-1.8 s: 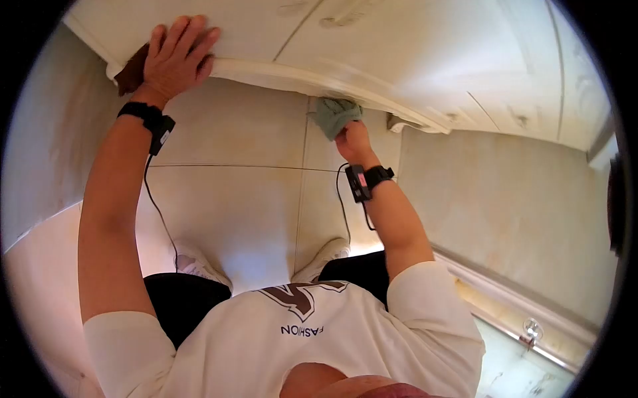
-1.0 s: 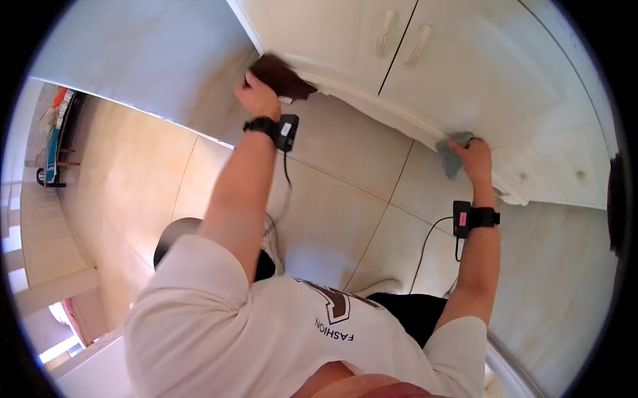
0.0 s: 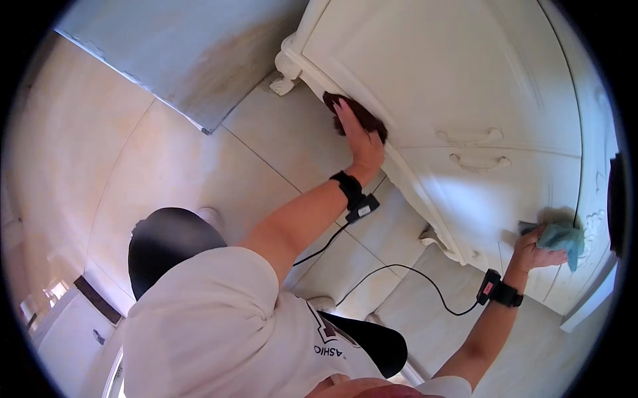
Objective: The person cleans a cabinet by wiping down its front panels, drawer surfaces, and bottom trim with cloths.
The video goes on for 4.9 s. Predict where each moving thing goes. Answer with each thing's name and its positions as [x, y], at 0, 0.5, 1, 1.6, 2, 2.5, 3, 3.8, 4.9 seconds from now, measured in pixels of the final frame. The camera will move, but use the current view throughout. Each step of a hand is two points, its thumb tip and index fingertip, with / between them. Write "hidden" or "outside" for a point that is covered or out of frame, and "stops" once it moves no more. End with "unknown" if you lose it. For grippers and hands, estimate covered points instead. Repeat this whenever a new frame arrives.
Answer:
brown cloth: [356, 116] [307, 73] [275, 54] [291, 73] [304, 90] [350, 123] [349, 113] [399, 116] [377, 123]
light green cloth: [558, 241] [555, 234] [549, 237] [549, 239] [547, 237] [547, 236] [545, 239] [448, 212] [386, 163]
left hand: [361, 119]/[333, 94] [322, 79]/[291, 67] [294, 58]/[279, 43] [282, 64]/[292, 54] [323, 94]/[304, 81] [358, 131]/[343, 112] [353, 106]/[343, 98] [396, 135]/[396, 109] [372, 135]/[384, 144]
right hand: [546, 223]/[564, 219] [543, 216]/[564, 215] [537, 223]/[553, 219] [532, 227]/[551, 224] [532, 225]/[549, 221] [529, 224]/[555, 224] [529, 225]/[547, 221] [434, 216]/[442, 212] [400, 168]/[400, 167]

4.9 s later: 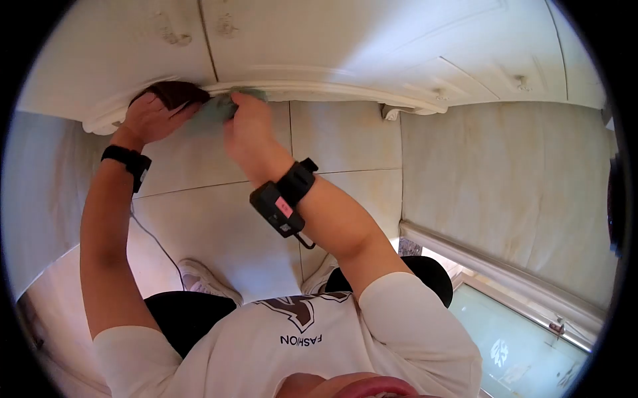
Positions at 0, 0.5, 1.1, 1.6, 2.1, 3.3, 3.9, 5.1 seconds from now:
brown cloth: [171, 96] [174, 93] [172, 96] [170, 96] [172, 94] [127, 113] [76, 109] [130, 135]
light green cloth: [224, 107] [417, 96] [391, 104] [430, 114] [293, 94] [274, 94] [275, 92] [278, 100]
left hand: [180, 108]/[199, 100] [177, 111]/[194, 101] [180, 109]/[194, 100] [177, 109]/[194, 100] [178, 104]/[200, 96] [131, 131]/[138, 110] [60, 94]/[78, 74] [106, 132]/[111, 113]
right hand: [240, 98]/[244, 94] [376, 99]/[377, 100] [375, 117]/[376, 114] [429, 123]/[432, 124] [272, 110]/[287, 95] [274, 100]/[293, 88] stops

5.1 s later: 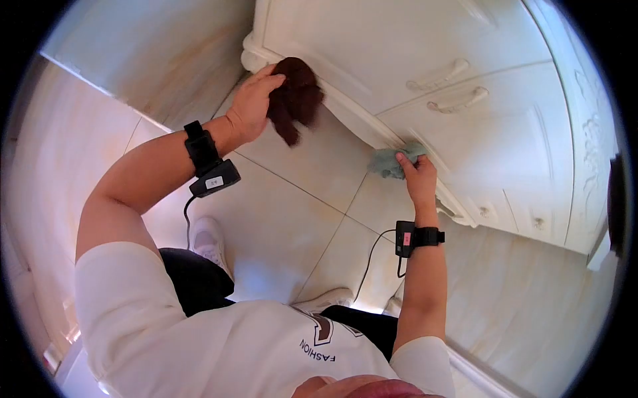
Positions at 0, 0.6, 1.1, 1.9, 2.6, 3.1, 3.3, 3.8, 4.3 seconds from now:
brown cloth: [294, 98] [363, 23] outside [385, 34] [404, 4] outside outside outside outside
light green cloth: [396, 160] [545, 143] [488, 120] [445, 86] [535, 111] [528, 100] stops
left hand: [279, 76]/[290, 66] [384, 60]/[411, 45] [400, 25]/[430, 3] [396, 68]/[422, 60] [425, 40]/[442, 16] unknown
right hand: [397, 157]/[408, 162] [509, 117]/[546, 121] [493, 117]/[519, 118] [430, 107]/[448, 86] [515, 91]/[564, 103] [510, 92]/[556, 96] [511, 92]/[554, 96] [509, 94]/[549, 96] [508, 96]/[542, 95]

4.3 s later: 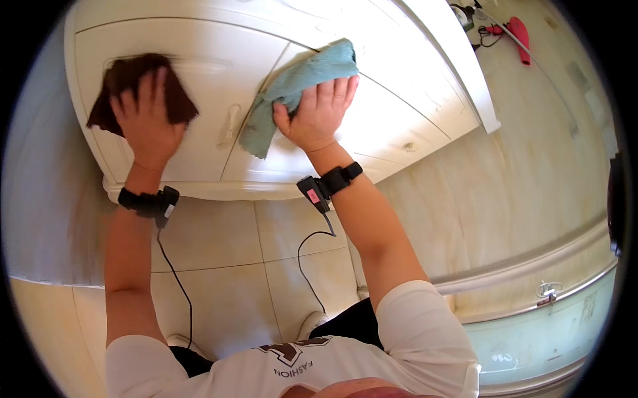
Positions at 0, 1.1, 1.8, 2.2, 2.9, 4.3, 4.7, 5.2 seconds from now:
brown cloth: [142, 92] [155, 105] [159, 109] [160, 108] [163, 107] [142, 106] [137, 104] [142, 108]
light green cloth: [297, 88] [462, 125] [446, 135] [411, 160] [409, 160] [356, 151] [437, 81] [431, 85]
left hand: [173, 104]/[154, 67] [176, 103]/[148, 74] [179, 102]/[149, 76] [184, 106]/[147, 83] [182, 102]/[161, 82] [171, 108]/[144, 84] stops
right hand: [276, 104]/[304, 73] [468, 120]/[477, 126] [464, 126]/[461, 134] [417, 157]/[424, 158] [422, 156]/[423, 154] [329, 155]/[338, 153] [428, 57]/[454, 70] [396, 88]/[416, 79]

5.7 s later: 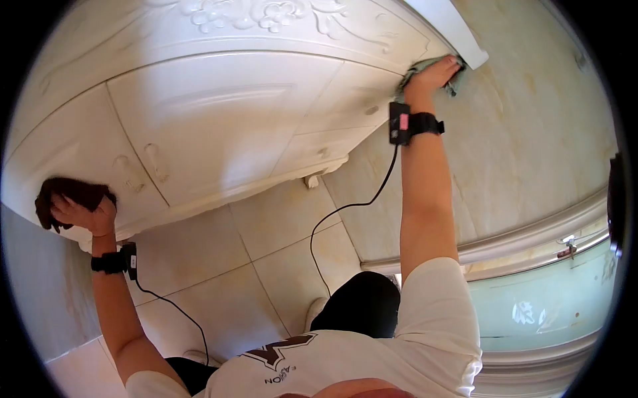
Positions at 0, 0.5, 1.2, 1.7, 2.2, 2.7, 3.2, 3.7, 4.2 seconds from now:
light green cloth: [431, 74] [293, 20] [269, 46] [157, 48] [47, 100] hidden [255, 6] [394, 65] [331, 65]
left hand: [90, 184]/[63, 185] [96, 186]/[63, 180] [99, 185]/[63, 176] [100, 184]/[62, 175] [98, 184]/[67, 172] [106, 183]/[75, 169] [97, 183]/[65, 176] [93, 184]/[61, 181] [92, 183]/[60, 180]
right hand: [453, 59]/[456, 63] [221, 27]/outside [259, 78]/[242, 45] [168, 97]/[169, 74] [67, 150]/[64, 119] [62, 132]/[61, 90] [234, 61]/[273, 37] [366, 71]/[394, 50] [289, 90]/[332, 53]

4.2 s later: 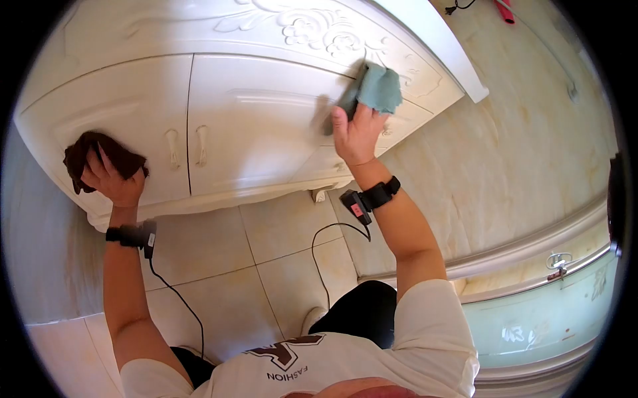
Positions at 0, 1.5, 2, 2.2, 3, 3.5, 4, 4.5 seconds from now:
light green cloth: [369, 93] [128, 73] [120, 41] [184, 21] [391, 80] [394, 106] [336, 95] [188, 70]
right hand: [333, 107]/[371, 83] [122, 114]/[121, 82] [119, 88]/[141, 62] [172, 75]/[196, 46] [361, 87]/[393, 68] [381, 97]/[407, 93] [316, 94]/[343, 79] [159, 108]/[177, 89]

